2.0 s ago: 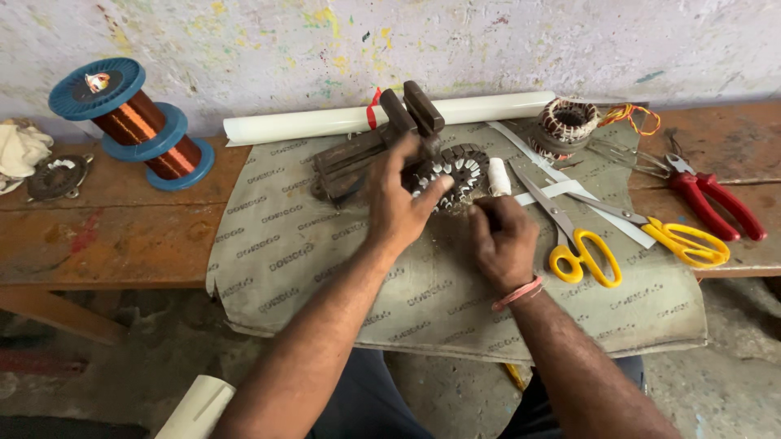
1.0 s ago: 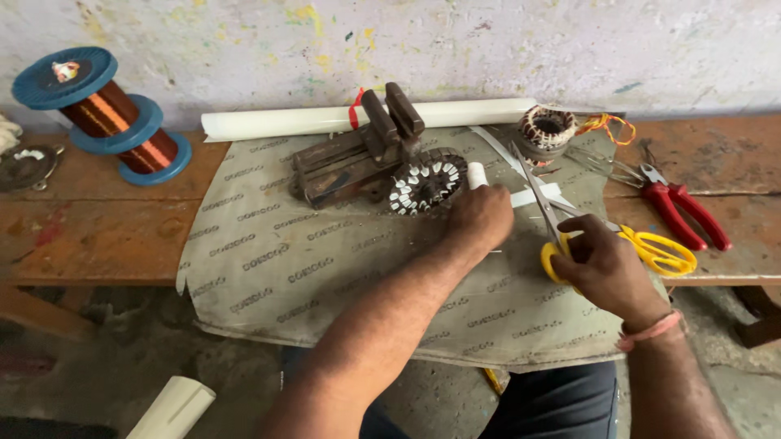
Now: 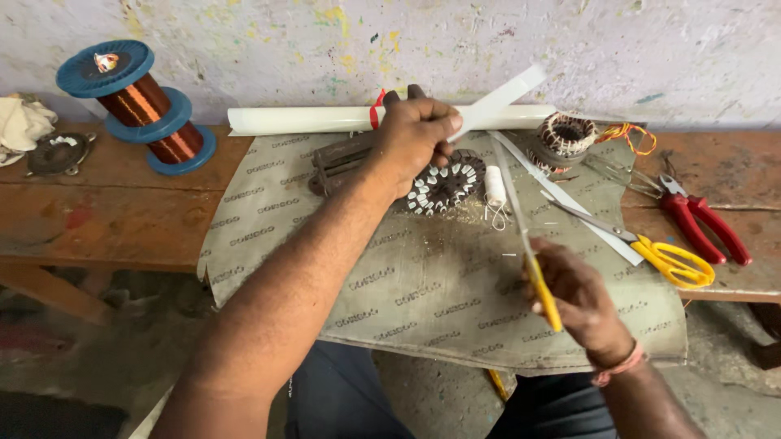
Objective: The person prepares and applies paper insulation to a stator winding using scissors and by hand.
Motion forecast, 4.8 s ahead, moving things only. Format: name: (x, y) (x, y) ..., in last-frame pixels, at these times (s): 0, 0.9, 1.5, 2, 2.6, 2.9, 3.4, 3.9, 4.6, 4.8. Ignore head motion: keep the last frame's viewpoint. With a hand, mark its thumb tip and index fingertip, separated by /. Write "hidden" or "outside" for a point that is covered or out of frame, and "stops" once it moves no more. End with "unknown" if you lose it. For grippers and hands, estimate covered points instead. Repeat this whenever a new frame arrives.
large yellow-handled scissors: (528, 250) (504, 247) (503, 245) (506, 249) (508, 255) (548, 237) (539, 240) (540, 235) (561, 226) (527, 238)
white insulation paper strip: (498, 100) (509, 136) (509, 135) (511, 139) (526, 185) (533, 207) stops
small white paper piece: hidden hidden hidden hidden (475, 164) (458, 154) (412, 166) (417, 179) (448, 168) (455, 158)
left hand: (461, 120)/(460, 122) (472, 144)/(469, 151) (473, 143)/(471, 151) (475, 146)/(472, 155) (479, 153)/(476, 162) (456, 149)/(459, 154) (408, 157)/(415, 151) (420, 169)/(420, 170) (449, 167)/(451, 155) (457, 158)/(456, 149)
right hand: (540, 306)/(533, 247) (518, 297)/(510, 246) (516, 296)/(510, 245) (519, 299)/(513, 250) (519, 306)/(514, 260) (552, 253)/(555, 236) (543, 257)/(546, 249) (496, 255)/(505, 248) (578, 259)/(578, 231) (554, 281)/(543, 232)

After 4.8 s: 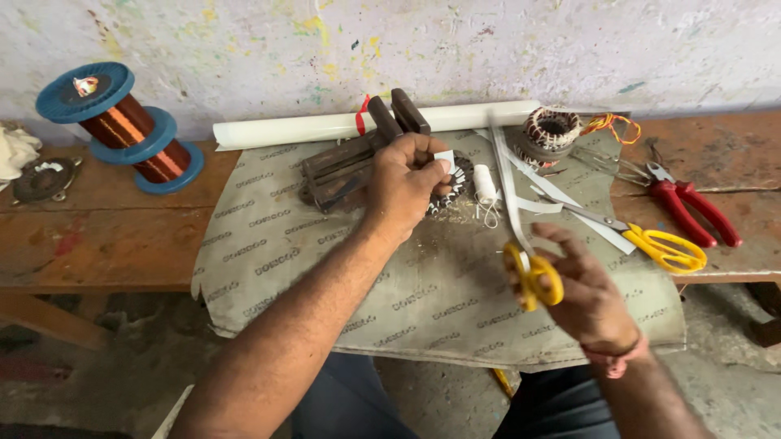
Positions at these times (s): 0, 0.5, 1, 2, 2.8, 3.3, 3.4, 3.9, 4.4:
large yellow-handled scissors: (520, 238) (483, 251) (481, 251) (485, 253) (530, 240) (556, 233) stops
small white paper piece: (444, 161) (451, 156) (448, 156) (450, 159) (429, 178) (428, 196) (432, 187) (431, 171) (433, 168)
left hand: (447, 161)/(445, 152) (454, 158)/(452, 150) (450, 156)/(448, 148) (455, 159)/(451, 152) (422, 175)/(422, 170) (420, 190)/(420, 187) (411, 191)/(412, 188) (380, 194)/(380, 191) (382, 195)/(382, 192)
right hand: (551, 279)/(537, 229) (491, 310)/(486, 245) (485, 306)/(482, 244) (485, 308)/(484, 249) (454, 216)/(458, 165) (428, 208)/(418, 189) (431, 201)/(433, 187) (440, 168)/(445, 163) (446, 164)/(444, 168)

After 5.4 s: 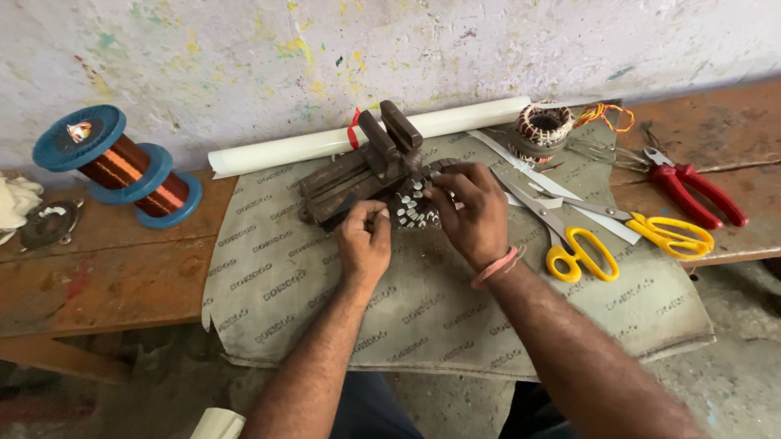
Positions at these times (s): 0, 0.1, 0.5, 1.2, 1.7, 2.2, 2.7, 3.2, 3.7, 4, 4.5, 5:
dark stator with white slot insulation: (423, 198) (423, 198) (423, 198) (437, 195) (437, 191) (441, 193) (440, 195) (437, 196) (431, 197) (438, 196) stops
left hand: (382, 212)/(383, 209) (383, 211)/(384, 209) (386, 212)/(387, 211) (423, 165)/(423, 142) (424, 165)/(434, 150) (422, 166)/(428, 147) (426, 164)/(429, 151) (435, 163)/(431, 166) (431, 163)/(429, 165) (430, 162)/(429, 166) (427, 161)/(430, 164) (430, 159)/(429, 160)
right hand: (429, 191)/(436, 182) (434, 190)/(440, 185) (440, 186)/(442, 188) (450, 184)/(449, 165) (446, 173)/(452, 168) (459, 173)/(468, 160) (446, 180)/(453, 166) (449, 177)/(454, 172) (448, 175)/(456, 184) (454, 186)/(464, 181) (440, 180)/(458, 170) (444, 178)/(460, 171)

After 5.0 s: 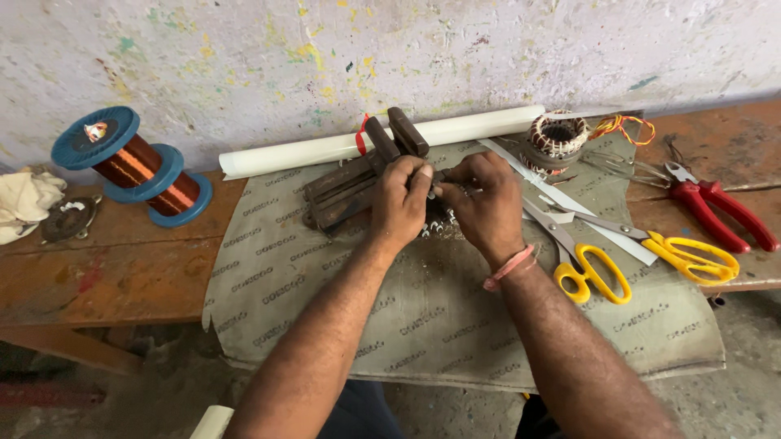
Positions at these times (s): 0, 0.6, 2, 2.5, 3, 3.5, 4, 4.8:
left hand: (428, 170)/(428, 170) (443, 182)/(433, 175) (433, 190)/(423, 179) (431, 188)/(421, 177) (434, 192)/(426, 181) (428, 161)/(387, 128) (438, 168)/(396, 132) (448, 171)/(409, 134)
right hand: (442, 189)/(458, 182) (458, 208)/(460, 175) (448, 189)/(437, 155) (441, 186)/(439, 168) (442, 186)/(448, 174) (478, 148)/(449, 149) (462, 153)/(437, 162) (474, 152)/(447, 168)

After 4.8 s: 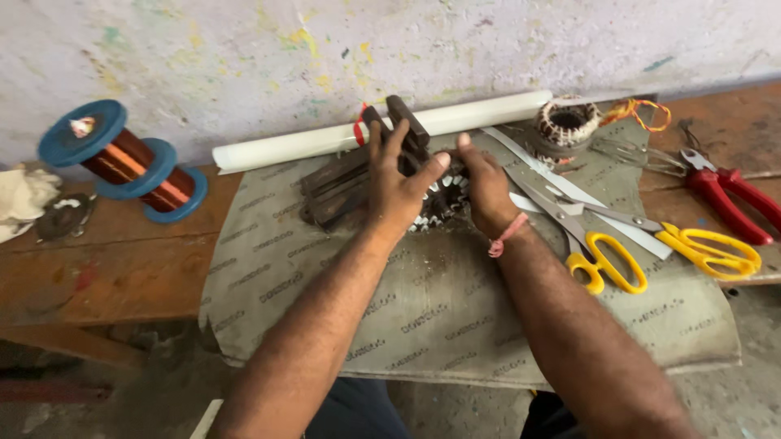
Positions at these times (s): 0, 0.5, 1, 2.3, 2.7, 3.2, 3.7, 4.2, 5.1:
yellow-handled scissors with dark blades: (677, 239) (677, 239) (677, 239) (522, 194) (528, 81) (488, 96) (495, 106) (493, 106) (506, 96)
left hand: (444, 156)/(403, 117) (421, 168)/(403, 134) (399, 175)/(383, 136) (441, 139)/(460, 109) (445, 102)/(446, 85) (403, 108)/(383, 88) (391, 111)/(382, 83) (399, 107)/(415, 88) (439, 131)/(447, 123)
right hand: (472, 136)/(444, 153) (432, 135)/(435, 141) (517, 129)/(532, 116) (507, 163)/(507, 141) (478, 104)/(467, 94) (470, 111)/(463, 114) (474, 120)/(467, 118) (479, 118)/(468, 119) (518, 102)/(515, 81)

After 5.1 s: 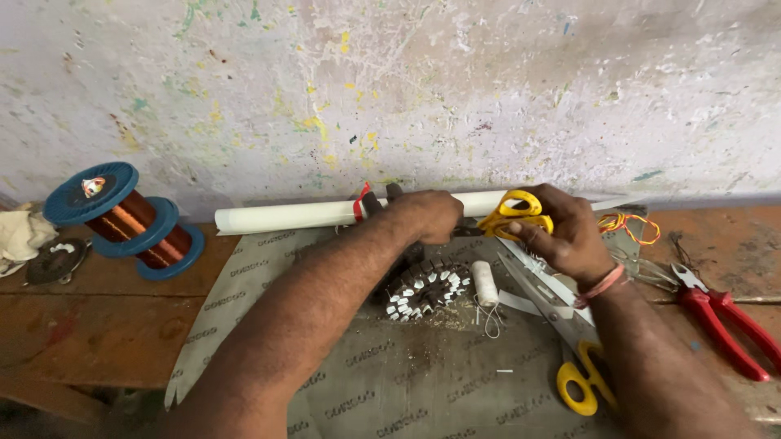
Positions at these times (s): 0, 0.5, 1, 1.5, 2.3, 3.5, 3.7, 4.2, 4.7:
large yellow-handled scissors: (574, 341) (574, 341) (574, 341) (574, 341) (574, 341) (574, 341) (574, 341) (566, 363) (582, 357)
yellow-handled scissors with dark blades: (498, 221) (493, 262) (487, 287) (468, 270) (434, 200) (388, 148) (387, 155) stops
left hand: (434, 233)/(444, 224) (442, 232)/(454, 224) (410, 201)/(393, 196) (407, 197)/(386, 193) (406, 199)/(390, 198) (391, 188)/(389, 185) (378, 188)/(370, 167) (509, 335)/(515, 328) (525, 310)/(523, 305)
right hand: (511, 225)/(509, 203) (500, 297)/(512, 275) (482, 320)/(500, 294) (472, 289)/(472, 270) (419, 166)/(434, 145) (373, 151)/(402, 129) (450, 205)/(466, 194) (567, 392)/(570, 385) (589, 398)/(593, 354)

